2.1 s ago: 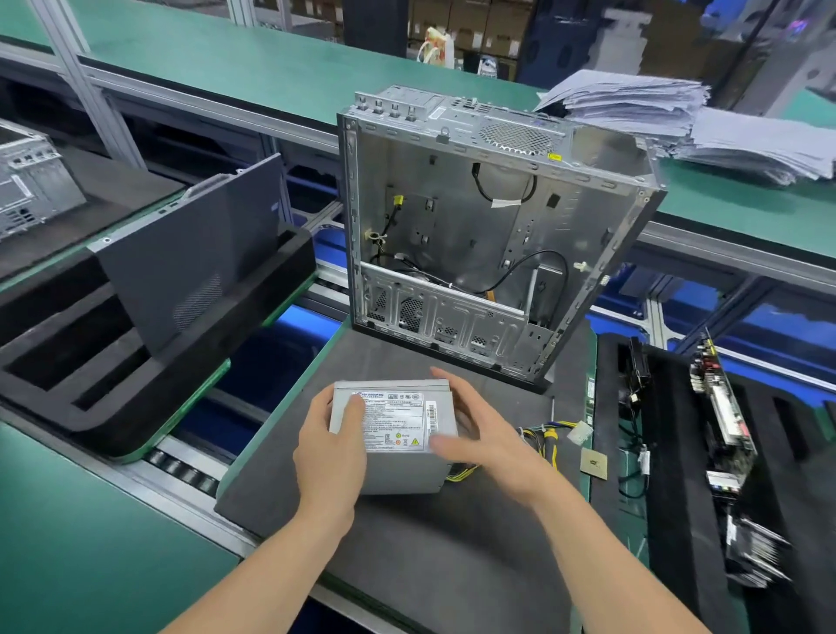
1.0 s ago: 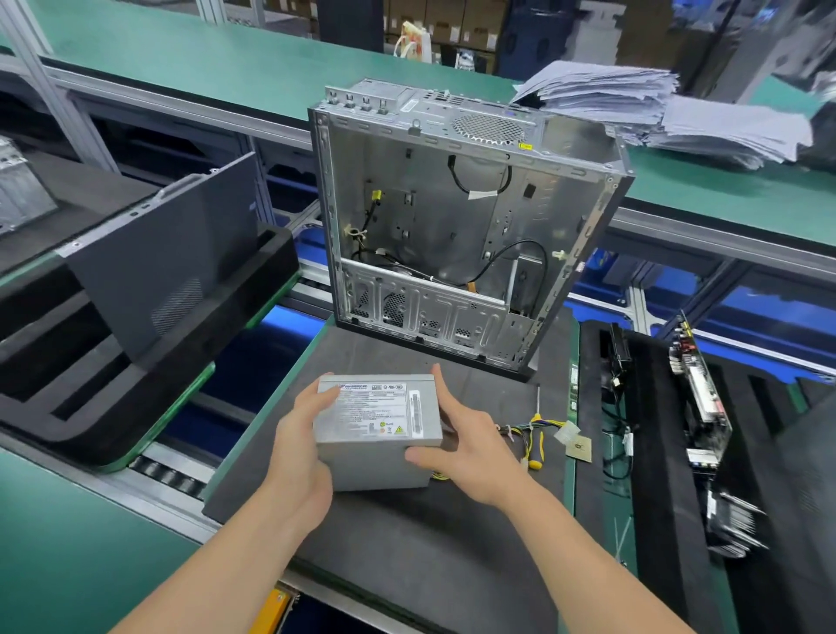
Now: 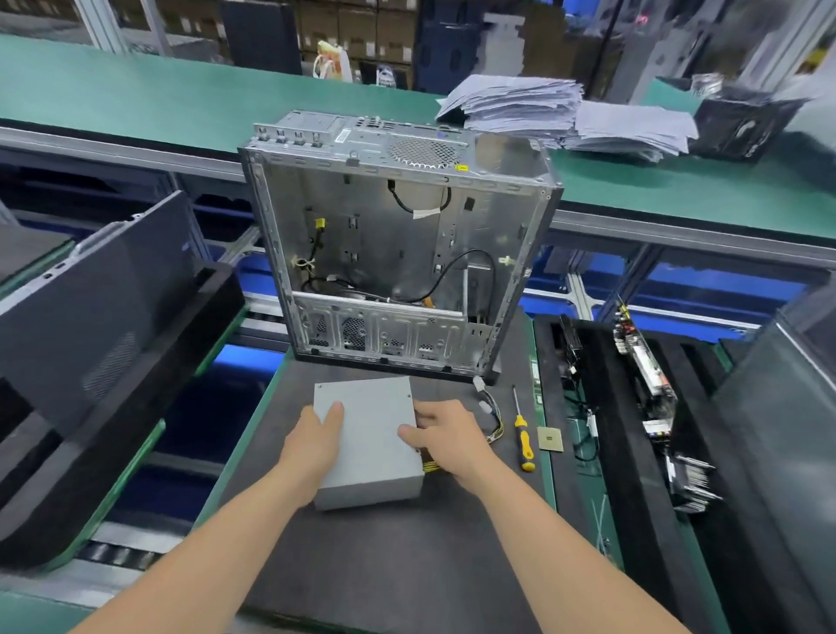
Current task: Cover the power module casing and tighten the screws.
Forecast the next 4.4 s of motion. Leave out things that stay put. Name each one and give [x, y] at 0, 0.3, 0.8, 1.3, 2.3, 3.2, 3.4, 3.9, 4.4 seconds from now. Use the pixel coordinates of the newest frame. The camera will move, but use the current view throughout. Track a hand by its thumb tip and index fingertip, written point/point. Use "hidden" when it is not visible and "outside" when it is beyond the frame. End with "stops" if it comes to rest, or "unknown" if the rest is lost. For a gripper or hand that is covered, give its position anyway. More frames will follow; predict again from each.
grey metal power supply unit: [368, 439] [369, 441] [372, 451] [376, 460] [374, 485] [416, 467] [426, 471] [415, 470] [415, 470]
yellow and grey screwdriver: [524, 437] [524, 437] [524, 437] [524, 437] [524, 437] [524, 426] [534, 428] [646, 474] [582, 481]
left hand: [334, 401]/[328, 413] [336, 402]/[326, 413] [335, 423]/[316, 409] [364, 418]/[353, 386] [379, 419]/[377, 405] [378, 420]/[366, 397] [404, 442]/[418, 402] [628, 470]/[625, 473] [554, 459]/[555, 475]
right hand: [406, 434]/[390, 417] [398, 417]/[397, 421] [397, 417]/[413, 434] [428, 389]/[431, 402] [418, 417]/[396, 412] [506, 446]/[533, 432] [526, 446]/[532, 428] [616, 503]/[626, 483] [600, 543]/[596, 542]

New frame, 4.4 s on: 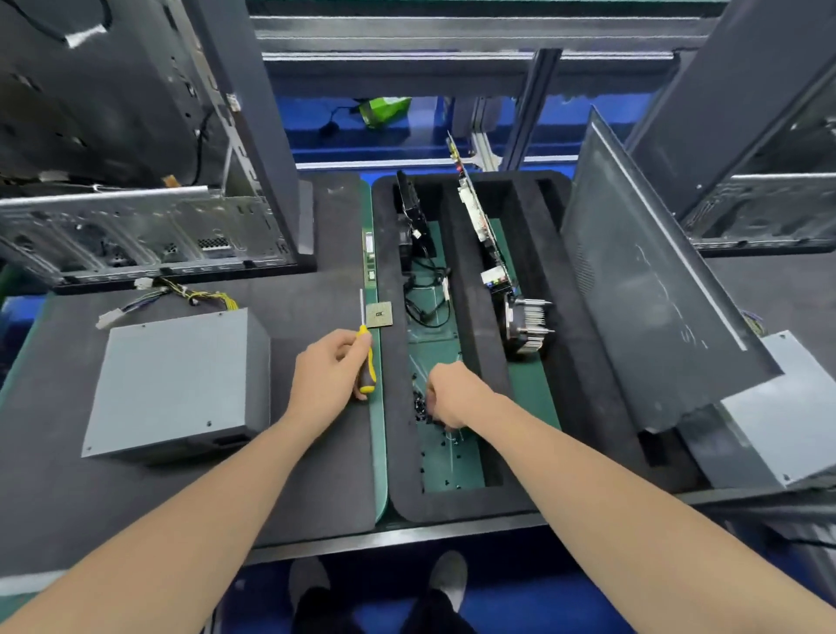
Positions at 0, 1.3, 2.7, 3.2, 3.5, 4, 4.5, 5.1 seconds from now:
yellow and grey screwdriver: [366, 353] [240, 298] [225, 240] [211, 233] [153, 231] [152, 246] [138, 260] [155, 267]
small black screw: hidden hidden hidden [168, 273] [182, 301] [198, 312] [192, 314] hidden
left hand: [364, 334]/[371, 351] [260, 289]/[262, 287] [167, 270]/[172, 265] [179, 285]/[181, 279] [202, 302]/[203, 295] [192, 304]/[217, 304] [191, 310]/[210, 311] [213, 314]/[215, 314]
right hand: [443, 401]/[440, 402] [263, 289]/[256, 297] [265, 234]/[255, 224] [245, 228]/[240, 210] [171, 218]/[160, 191] [162, 230]/[149, 202] [164, 253]/[131, 239] [159, 223]/[181, 235]

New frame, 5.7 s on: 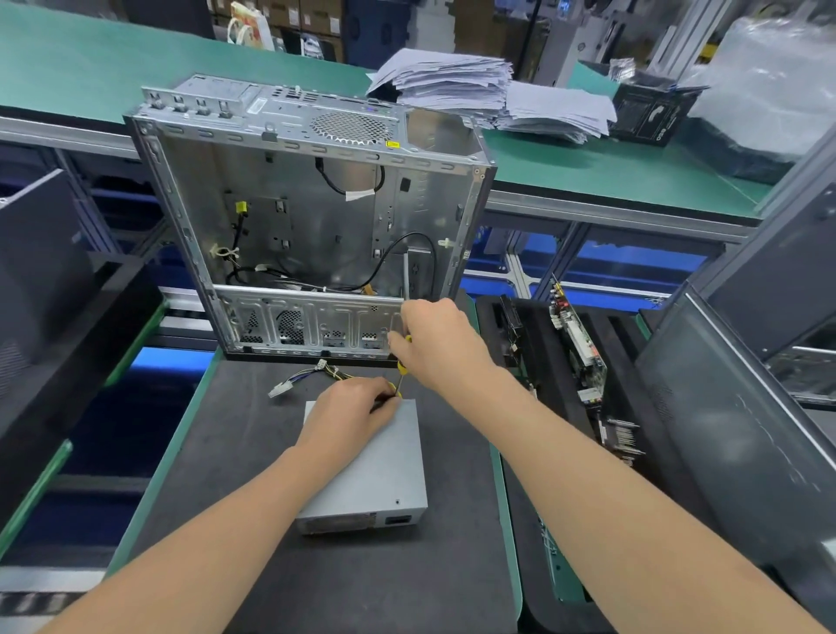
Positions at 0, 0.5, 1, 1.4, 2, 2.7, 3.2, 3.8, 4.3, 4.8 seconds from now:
left hand: [393, 396]/[391, 402] [391, 397]/[388, 405] [391, 397]/[383, 409] [396, 397]/[390, 403] [391, 397]/[385, 408] [384, 405]/[392, 405] [374, 408]/[391, 404] [389, 404]/[390, 400] [380, 402]/[391, 401] [389, 409]/[395, 400]
right hand: [396, 331]/[416, 335] [385, 356]/[400, 351] [411, 362]/[392, 373] [390, 334]/[423, 343] [371, 337]/[409, 348] [395, 362]/[389, 357] [376, 359]/[386, 349] [395, 368]/[384, 351] [389, 370]/[384, 355] [377, 356]/[408, 336]

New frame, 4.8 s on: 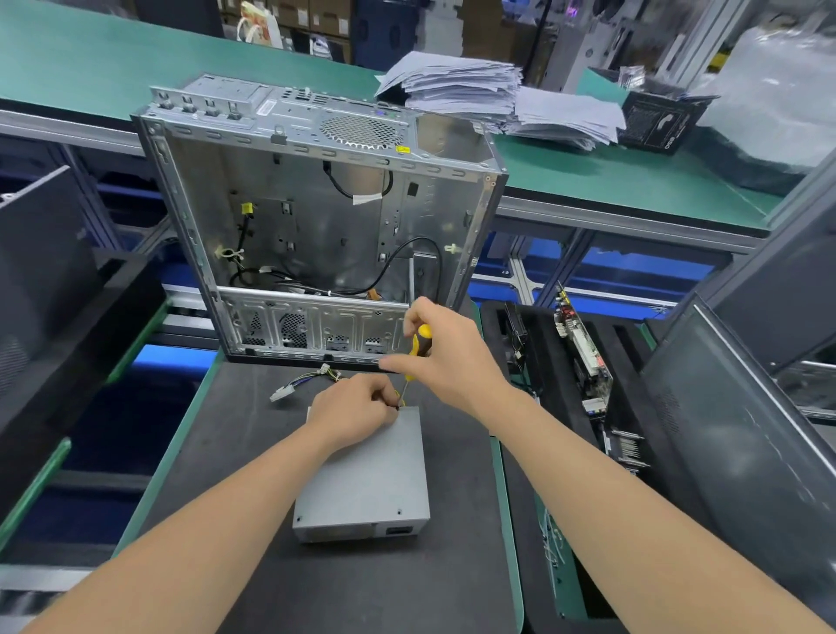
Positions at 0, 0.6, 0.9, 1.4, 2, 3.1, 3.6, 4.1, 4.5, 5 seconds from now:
yellow and grey screwdriver: [415, 357] [406, 376] [405, 368] [431, 361] [463, 366] [416, 381] stops
small black screw: [398, 409] [398, 410] [398, 410] [421, 397] [444, 396] [399, 418] stops
right hand: [382, 363]/[413, 343] [382, 355]/[422, 356] [387, 356]/[410, 350] [417, 321]/[429, 329] [454, 332]/[467, 342] [399, 359]/[411, 360] [399, 359]/[412, 361] [398, 368]/[408, 362] [397, 366]/[407, 361] [401, 377]/[408, 368]

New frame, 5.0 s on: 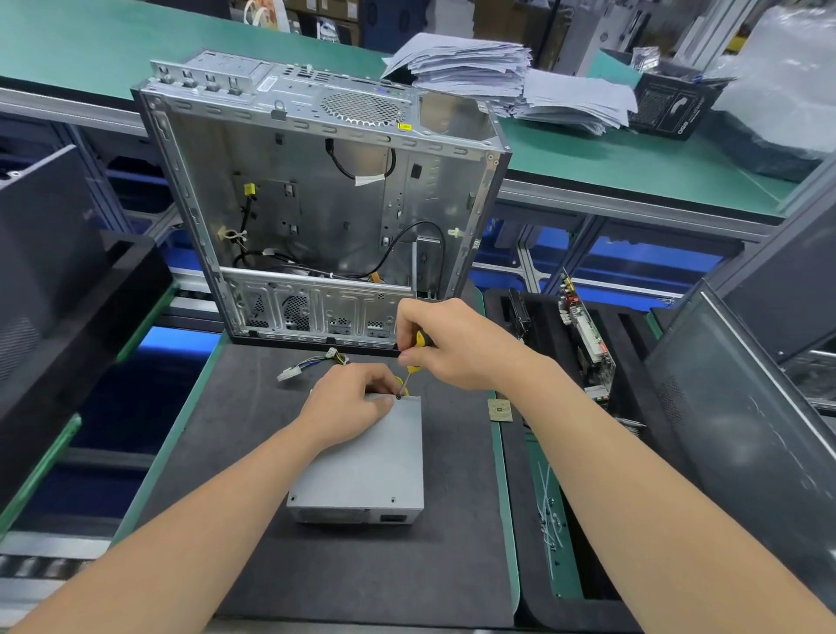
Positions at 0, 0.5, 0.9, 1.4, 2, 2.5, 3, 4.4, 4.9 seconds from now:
yellow and grey screwdriver: [414, 362] [410, 367] [413, 363] [406, 364] [422, 357] [520, 346] [575, 421] [586, 438] [587, 435]
small black screw: [398, 397] [399, 397] hidden hidden hidden [486, 374] hidden hidden hidden
left hand: [388, 400]/[399, 397] [386, 401]/[397, 397] [394, 400]/[400, 397] [399, 396]/[400, 398] [402, 398]/[399, 396] [404, 387]/[401, 395] [537, 466]/[545, 465] [550, 565]/[553, 562] [561, 551]/[562, 543]
right hand: [401, 357]/[407, 348] [419, 354]/[407, 357] [402, 320]/[424, 330] [392, 348]/[410, 347] [402, 332]/[437, 335] [523, 313]/[542, 330] [587, 435]/[594, 430] [596, 454]/[586, 435] [600, 454]/[588, 439]

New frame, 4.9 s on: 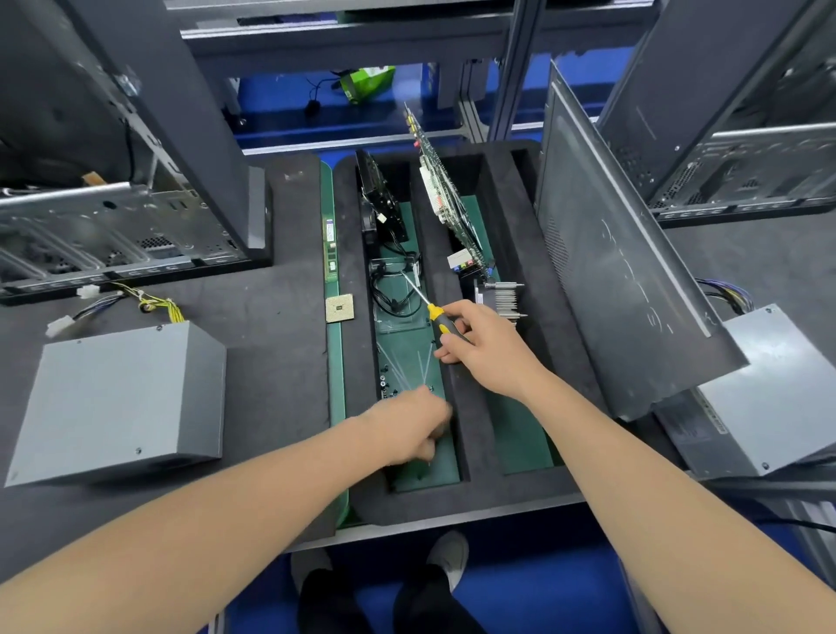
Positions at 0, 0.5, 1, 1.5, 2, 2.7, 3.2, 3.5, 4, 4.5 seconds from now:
grey metal power supply unit: [118, 401] [118, 401] [118, 401] [118, 401] [118, 401] [118, 401] [118, 401] [141, 404] [128, 407] [134, 407]
yellow and grey screwdriver: [436, 314] [352, 284] [269, 301] [221, 294] [158, 281] [2, 258] outside outside outside outside
small black screw: hidden hidden [202, 287] [163, 284] [94, 295] [23, 306] [16, 344] [37, 346] [26, 346] [34, 346]
left hand: [420, 442]/[424, 432] [277, 288]/[283, 285] [190, 284]/[201, 286] [148, 285]/[159, 283] [83, 291]/[93, 294] [15, 318]/[27, 314] [64, 337]/[51, 330] [58, 350]/[83, 333] [63, 344]/[64, 340] [66, 343]/[69, 339]
right hand: [450, 332]/[440, 317] [375, 309]/[357, 287] [297, 316]/[266, 298] [250, 310]/[219, 290] [190, 287]/[148, 277] [12, 228]/[5, 242] outside outside outside outside

